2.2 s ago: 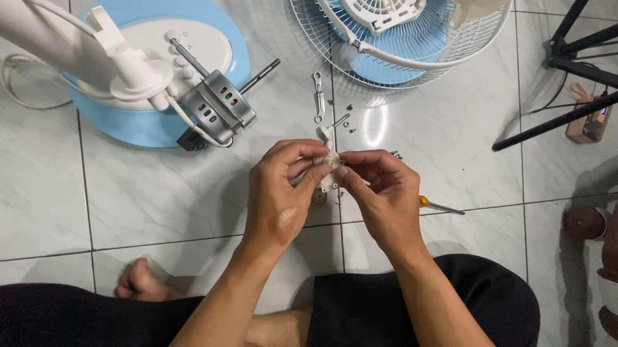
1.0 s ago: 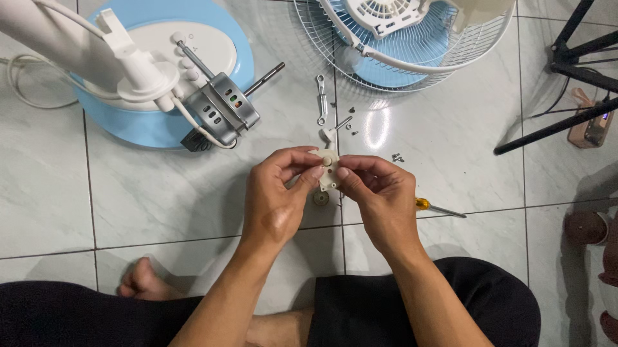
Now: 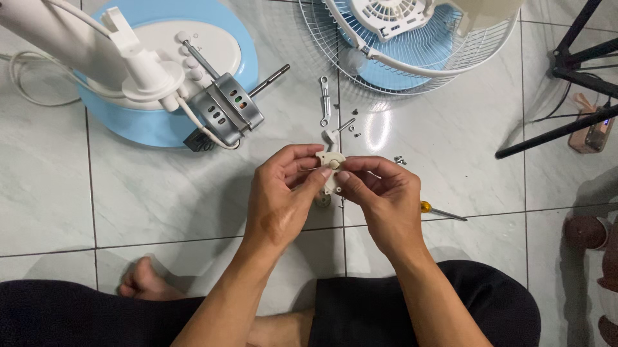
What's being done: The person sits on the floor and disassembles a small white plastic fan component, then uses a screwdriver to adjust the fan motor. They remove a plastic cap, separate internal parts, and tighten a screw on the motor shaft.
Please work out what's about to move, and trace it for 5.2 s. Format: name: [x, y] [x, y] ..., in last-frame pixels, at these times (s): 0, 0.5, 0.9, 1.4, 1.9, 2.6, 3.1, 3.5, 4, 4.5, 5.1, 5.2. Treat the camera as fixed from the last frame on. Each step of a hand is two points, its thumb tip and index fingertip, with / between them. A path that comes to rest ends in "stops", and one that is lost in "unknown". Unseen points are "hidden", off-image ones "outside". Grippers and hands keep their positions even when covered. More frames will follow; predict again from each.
white plastic gearbox cover with peg: [331, 172] [331, 174] [331, 183] [335, 192] [340, 188] [338, 179] [339, 178] [341, 178] stops
left hand: [330, 170]/[325, 149] [325, 165]/[322, 150] [326, 165]/[324, 160] [336, 175]/[332, 168] [336, 169]/[337, 166] [333, 167]/[343, 179] [338, 164]/[350, 175] [341, 165]/[354, 174] stops
right hand: [344, 174]/[343, 165] [345, 169]/[340, 160] [340, 168]/[335, 161] [345, 179]/[344, 176] [348, 172]/[349, 172] [347, 178]/[349, 172] [350, 176]/[351, 172] [353, 175]/[355, 168] [352, 177]/[351, 170] [355, 179]/[355, 167] stops

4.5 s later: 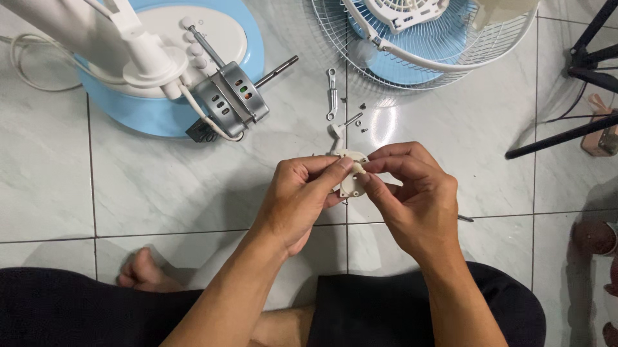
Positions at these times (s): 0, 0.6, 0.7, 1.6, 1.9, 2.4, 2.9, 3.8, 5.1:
left hand: [345, 162]/[359, 170] [346, 162]/[359, 168] [348, 162]/[360, 168] [348, 157]/[363, 162] [348, 157]/[362, 162] [347, 157]/[361, 162] [347, 160]/[362, 162] [349, 161]/[365, 161] [357, 175]/[372, 174]

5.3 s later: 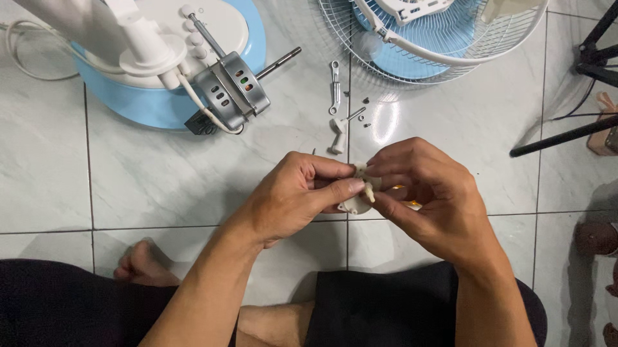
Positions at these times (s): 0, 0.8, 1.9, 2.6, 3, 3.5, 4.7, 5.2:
white plastic gearbox cover with peg: [360, 190] [356, 199] [354, 197] [352, 196] [356, 194] [365, 188] [389, 169] [389, 164]
left hand: [360, 184]/[370, 188] [353, 198]/[359, 204] [349, 193]/[358, 195] [352, 193]/[361, 198] [350, 189]/[357, 193] [358, 185]/[368, 188] [315, 149]/[316, 136] [297, 226]/[296, 148]
right hand: [372, 196]/[370, 176] [361, 209]/[360, 188] [359, 204]/[360, 193] [361, 199]/[358, 193] [360, 196]/[358, 196] [365, 192]/[370, 175] [390, 162]/[391, 147] [379, 153]/[387, 138]

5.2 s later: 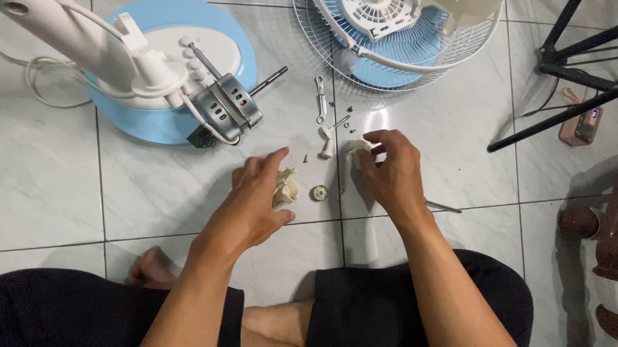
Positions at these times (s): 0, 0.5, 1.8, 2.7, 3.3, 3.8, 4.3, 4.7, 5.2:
cream plastic gearbox housing: [284, 187] [296, 185] [313, 184] [315, 188] [321, 191] [321, 192] [322, 183] stops
orange-handled screwdriver: [425, 201] [409, 200] [430, 180] [367, 209] [420, 218] hidden hidden hidden hidden
left hand: [289, 222]/[284, 151] [305, 202]/[303, 159] [328, 201]/[328, 150] [329, 206]/[329, 160] [328, 210]/[328, 167] [327, 208]/[331, 169] [324, 200]/[326, 177] [317, 193]/[322, 179] [317, 194]/[326, 181]
right hand: [361, 150]/[367, 136] [394, 209]/[404, 185] [425, 176]/[579, 185] [365, 188]/[433, 142] [381, 188]/[427, 143] [407, 167]/[425, 136] [458, 148]/[492, 105] [456, 162]/[488, 122] [443, 187]/[474, 152]

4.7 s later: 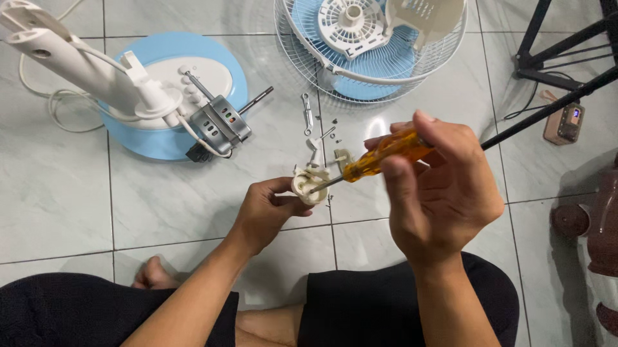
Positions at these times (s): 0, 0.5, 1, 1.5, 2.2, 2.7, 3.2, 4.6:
cream plastic gearbox housing: [311, 184] [310, 189] [308, 186] [310, 188] [310, 185] [310, 184] [308, 182] [274, 166]
orange-handled screwdriver: [369, 166] [370, 164] [380, 161] [380, 163] [388, 157] [375, 158] [363, 158] [368, 174]
left hand: [310, 201]/[314, 188] [310, 201]/[317, 189] [310, 199]/[316, 187] [309, 200]/[314, 189] [312, 198]/[318, 186] [310, 198]/[315, 184] [308, 195]/[313, 182] [282, 186]/[281, 168]
right hand: [392, 154]/[411, 121] [382, 174]/[395, 143] [404, 169]/[400, 141] [410, 166]/[402, 146] [415, 169]/[408, 132] [405, 156]/[413, 125] [422, 167]/[410, 135] [383, 162]/[419, 143]

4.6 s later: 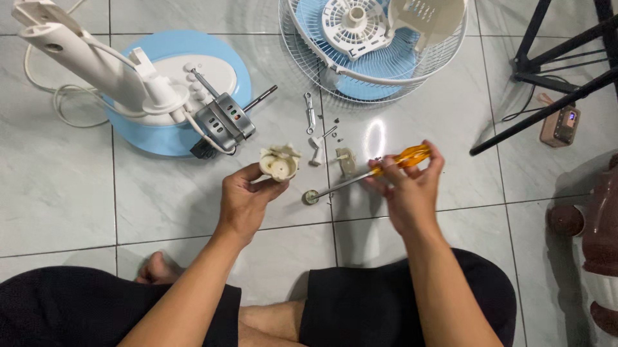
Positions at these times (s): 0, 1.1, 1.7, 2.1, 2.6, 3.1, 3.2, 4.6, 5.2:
cream plastic gearbox housing: [280, 163] [285, 182] [288, 194] [289, 193] [291, 179] [307, 181] [308, 182] [314, 183] [302, 190]
orange-handled screwdriver: [375, 172] [355, 217] [350, 208] stops
left hand: [287, 183]/[286, 164] [286, 197]/[289, 181] [285, 203]/[290, 186] [287, 202]/[290, 184] [289, 194]/[291, 180] [292, 198]/[287, 170] [291, 197]/[281, 173] [279, 203]/[280, 197] [283, 193]/[280, 169]
right hand: [389, 160]/[425, 141] [350, 204]/[370, 188] [302, 223]/[305, 210] [322, 193]/[322, 187] [345, 185]/[342, 180] [301, 202]/[304, 177] [308, 199]/[305, 180] [304, 200]/[314, 178] [293, 206]/[302, 180]

